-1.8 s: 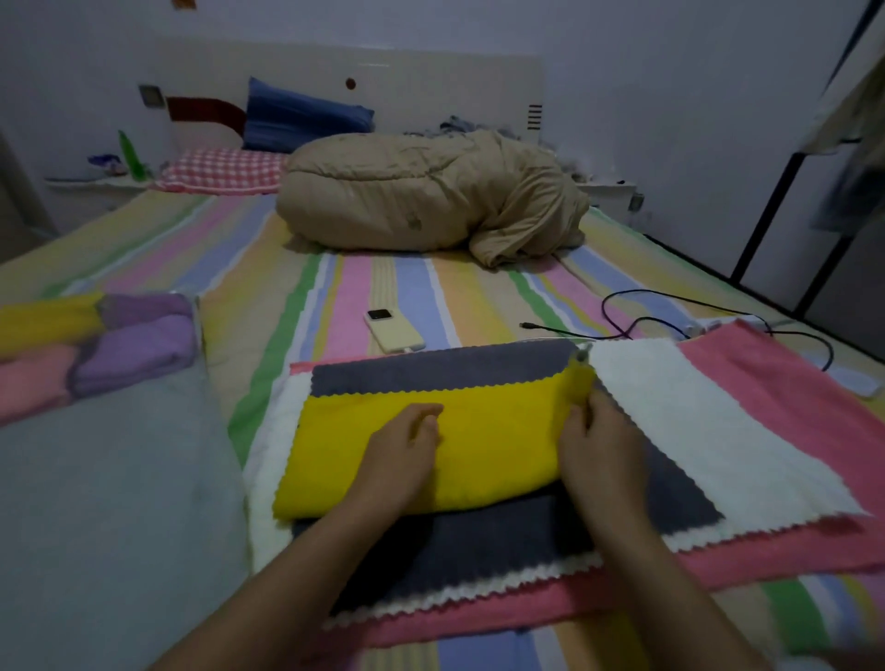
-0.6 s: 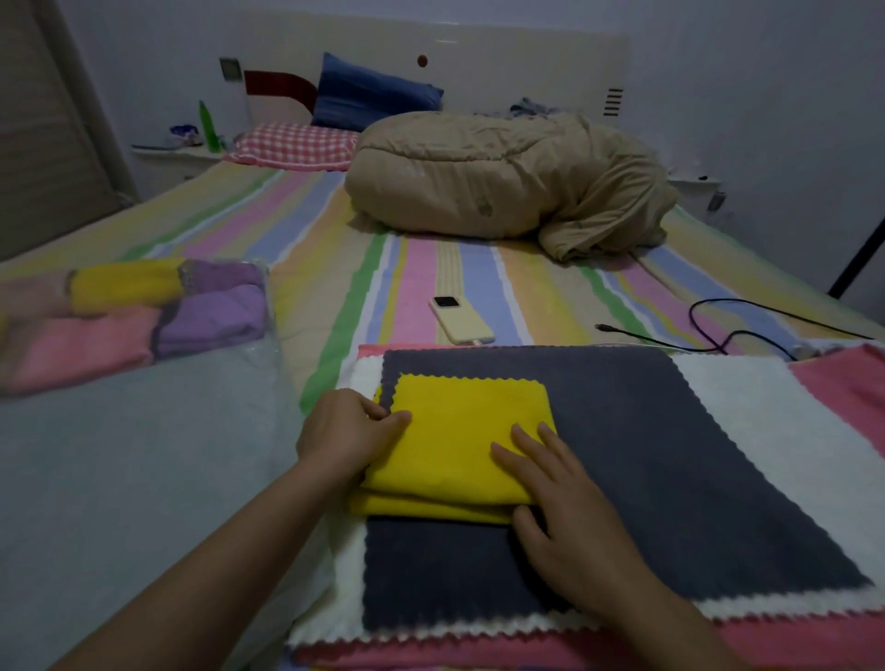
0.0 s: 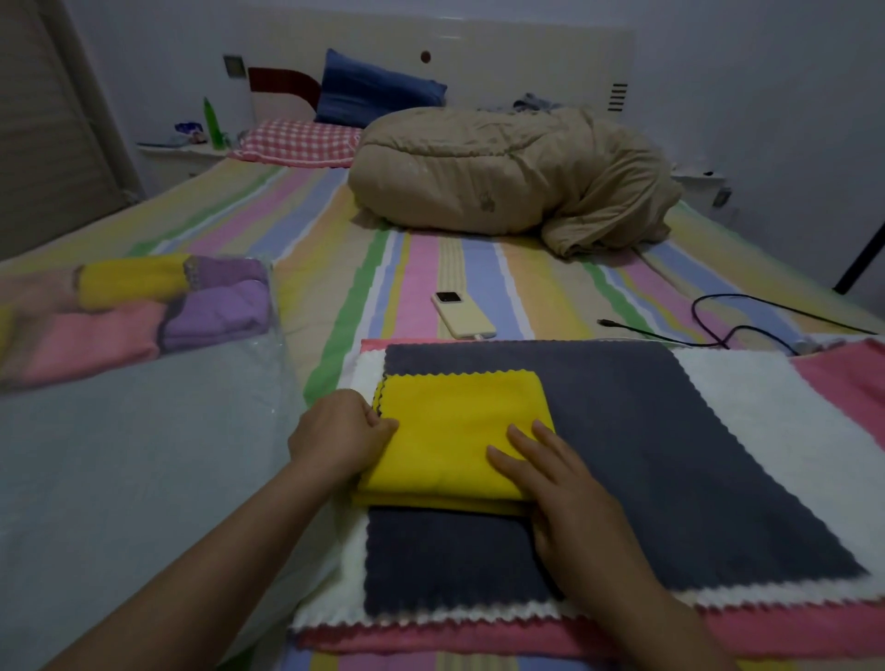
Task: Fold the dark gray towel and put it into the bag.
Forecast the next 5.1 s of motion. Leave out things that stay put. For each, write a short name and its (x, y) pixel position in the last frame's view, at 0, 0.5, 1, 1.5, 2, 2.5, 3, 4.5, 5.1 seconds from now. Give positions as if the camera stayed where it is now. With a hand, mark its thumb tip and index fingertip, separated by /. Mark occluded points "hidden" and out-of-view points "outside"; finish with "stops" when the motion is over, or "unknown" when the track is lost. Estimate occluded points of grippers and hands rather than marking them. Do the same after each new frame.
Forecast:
yellow and gray towel: (454, 439) (460, 445) (459, 450) (453, 439) (404, 434) (420, 453) (287, 545) (68, 447) (51, 328)
clear plastic vacuum bag: (138, 457) (138, 457) (138, 457) (138, 457) (138, 457) (138, 457) (138, 457) (177, 464) (220, 419)
left hand: (396, 415)/(373, 440) (493, 445)/(479, 389) (493, 448)/(477, 396) (449, 389)/(453, 377) (389, 391)/(371, 402) (419, 393)/(423, 368) outside/(109, 574) outside outside
right hand: (535, 507)/(488, 451) (541, 534)/(495, 478) (499, 422)/(524, 383) (475, 441)/(504, 420) (425, 492)/(385, 454) (421, 412)/(438, 396) (281, 484)/(287, 460) (82, 387)/(86, 401) (38, 328)/(63, 309)

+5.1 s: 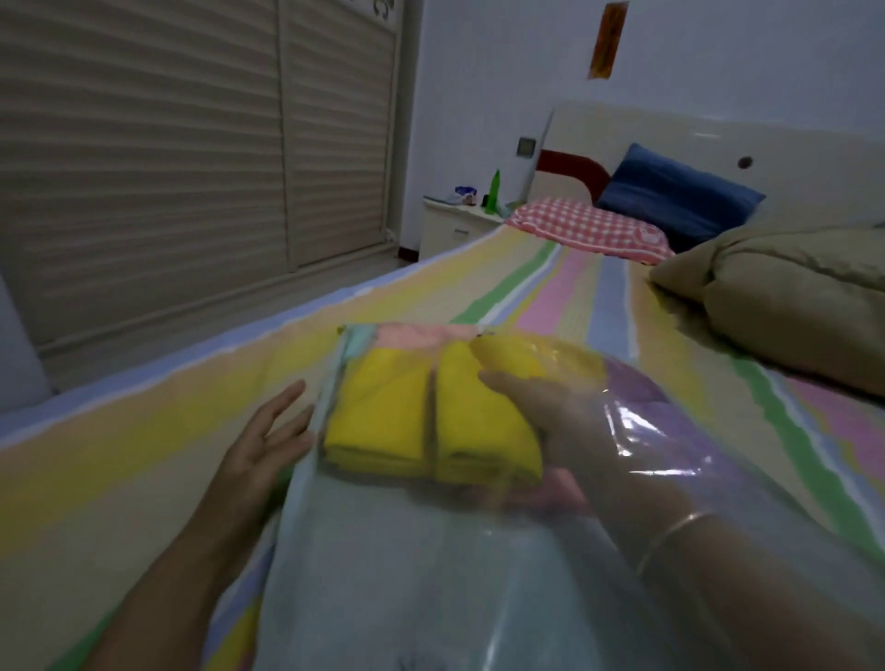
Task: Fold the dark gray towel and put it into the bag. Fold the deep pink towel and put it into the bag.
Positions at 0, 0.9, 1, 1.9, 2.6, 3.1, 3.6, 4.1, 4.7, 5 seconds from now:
yellow and gray towel: (487, 415) (472, 432) (467, 437) (457, 404) stops
clear plastic vacuum bag: (498, 533) (500, 542) (499, 556) (495, 571) stops
left hand: (315, 424)/(315, 378) (307, 453)/(332, 408) (304, 456)/(336, 412) unknown
right hand: (474, 410)/(481, 384) (446, 418)/(457, 388) (445, 418)/(459, 419) unknown

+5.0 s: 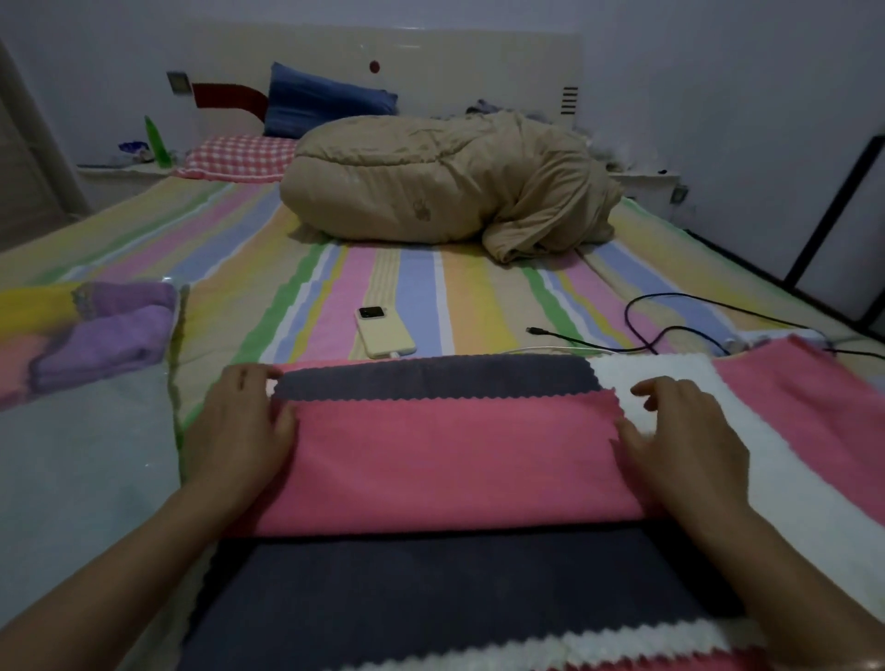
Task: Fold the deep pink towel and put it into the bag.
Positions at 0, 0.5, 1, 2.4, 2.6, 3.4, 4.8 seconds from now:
pink and gray towel: (454, 461) (439, 466) (369, 461) (348, 469) (344, 467) (274, 462) hidden
clear plastic vacuum bag: (76, 457) (76, 457) (76, 457) (76, 457) (76, 457) (76, 457) outside
left hand: (288, 403)/(275, 380) (451, 503)/(429, 422) (299, 419)/(340, 449) (338, 459)/(343, 415) (381, 476)/(379, 415) (208, 449)/(236, 423) outside
right hand: (622, 414)/(637, 394) (613, 487)/(610, 485) (346, 489)/(345, 429) (440, 453)/(452, 431) (414, 470)/(444, 449) (271, 540)/(277, 489) outside

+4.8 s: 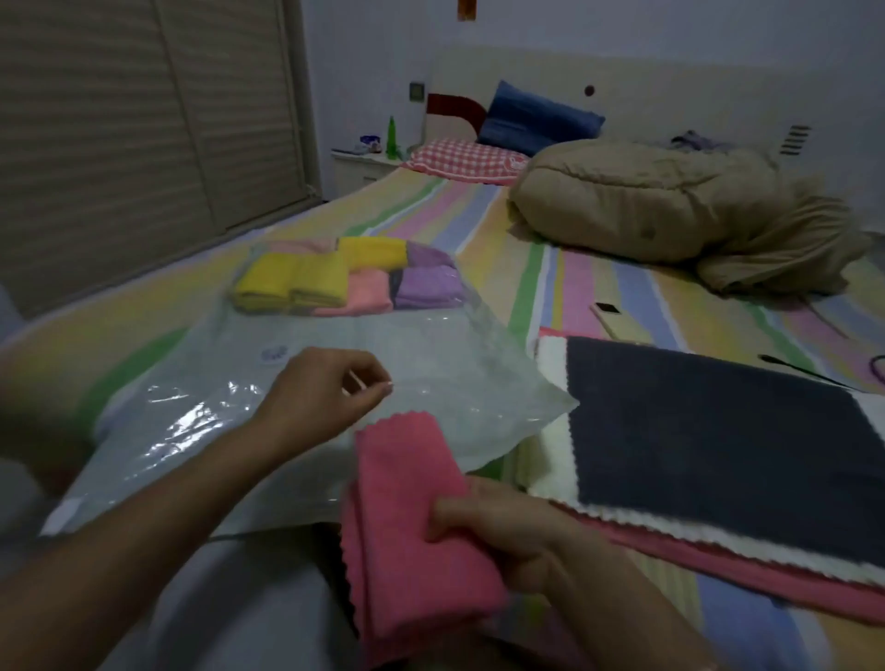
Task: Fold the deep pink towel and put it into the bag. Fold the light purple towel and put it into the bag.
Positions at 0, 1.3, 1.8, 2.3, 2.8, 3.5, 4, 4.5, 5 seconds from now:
pink and gray towel: (415, 533) (391, 280) (392, 288) (388, 288) (376, 282) stops
purple and gray towel: (719, 436) hidden hidden hidden hidden (744, 452) (722, 448) (691, 443) (671, 422)
clear plastic vacuum bag: (332, 374) (387, 375) (394, 382) (399, 384) (377, 391) (320, 370) stops
left hand: (394, 391)/(387, 391) (283, 329)/(289, 302) (283, 331)/(289, 305) (282, 332)/(289, 306) (277, 334)/(283, 316) (595, 412)/(590, 368) (668, 514)/(645, 477) (610, 460)/(610, 447) (577, 342)/(579, 350)
right hand: (423, 541)/(402, 515) (369, 272)/(377, 276) (380, 281)/(382, 252) (366, 273)/(369, 268) (343, 293)/(364, 291) (634, 482)/(604, 466) (751, 532)/(736, 514) outside outside

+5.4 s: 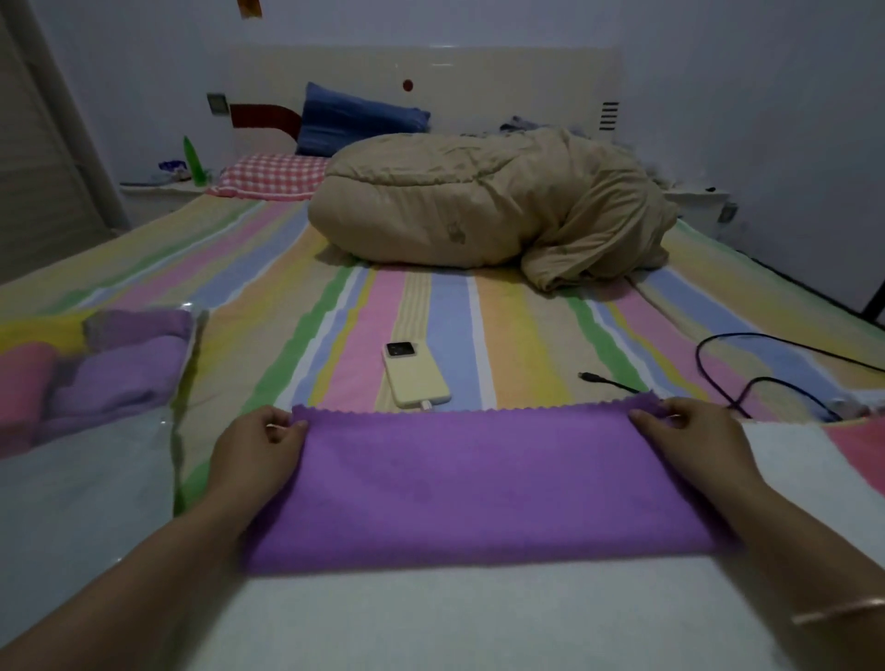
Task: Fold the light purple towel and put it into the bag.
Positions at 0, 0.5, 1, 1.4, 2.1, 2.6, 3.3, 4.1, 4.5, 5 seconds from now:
purple and gray towel: (481, 484) (476, 484) (513, 656) (513, 663) outside (354, 667) (379, 665) outside outside outside
left hand: (302, 418)/(298, 428) (321, 451)/(271, 495) (274, 595)/(236, 631) (275, 593)/(246, 599) (251, 569)/(275, 656) (275, 608)/(270, 575) (314, 589)/(326, 505) (321, 610)/(372, 560) (186, 585)/(235, 562) (259, 608)/(242, 612)
right hand: (633, 408)/(643, 419) (660, 441)/(681, 492) (771, 612)/(810, 667) (799, 643)/outside outside/(297, 580) outside/(426, 670) (515, 650)/(518, 595) (437, 649)/(408, 605) outside/(248, 594) outside/(229, 653)

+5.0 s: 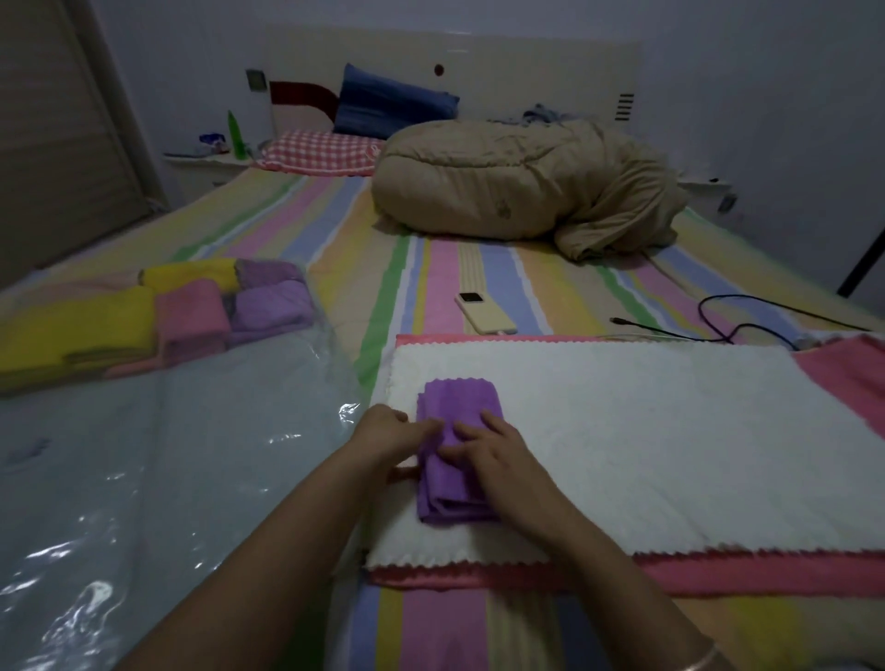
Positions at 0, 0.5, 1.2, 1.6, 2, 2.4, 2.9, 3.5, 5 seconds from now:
purple and gray towel: (459, 450) (475, 446) (404, 486) (345, 473) (279, 561) (269, 577) outside (232, 442) (246, 299)
clear plastic vacuum bag: (166, 436) (166, 436) (166, 436) (166, 436) (198, 427) (199, 426) (197, 420) (206, 436) (263, 443)
left hand: (445, 419)/(427, 427) (465, 422)/(453, 417) (351, 424)/(333, 376) (233, 571)/(226, 499) (208, 639)/(206, 565) (193, 566)/(179, 584) (153, 491)/(159, 494) (126, 431)/(133, 430) (118, 415)/(135, 405)
right hand: (469, 433)/(438, 434) (481, 447)/(485, 434) (333, 507)/(407, 471) (316, 497)/(352, 452) (252, 600)/(284, 549) (259, 643)/(268, 567) outside/(173, 650) (190, 427)/(220, 411) (216, 346)/(239, 337)

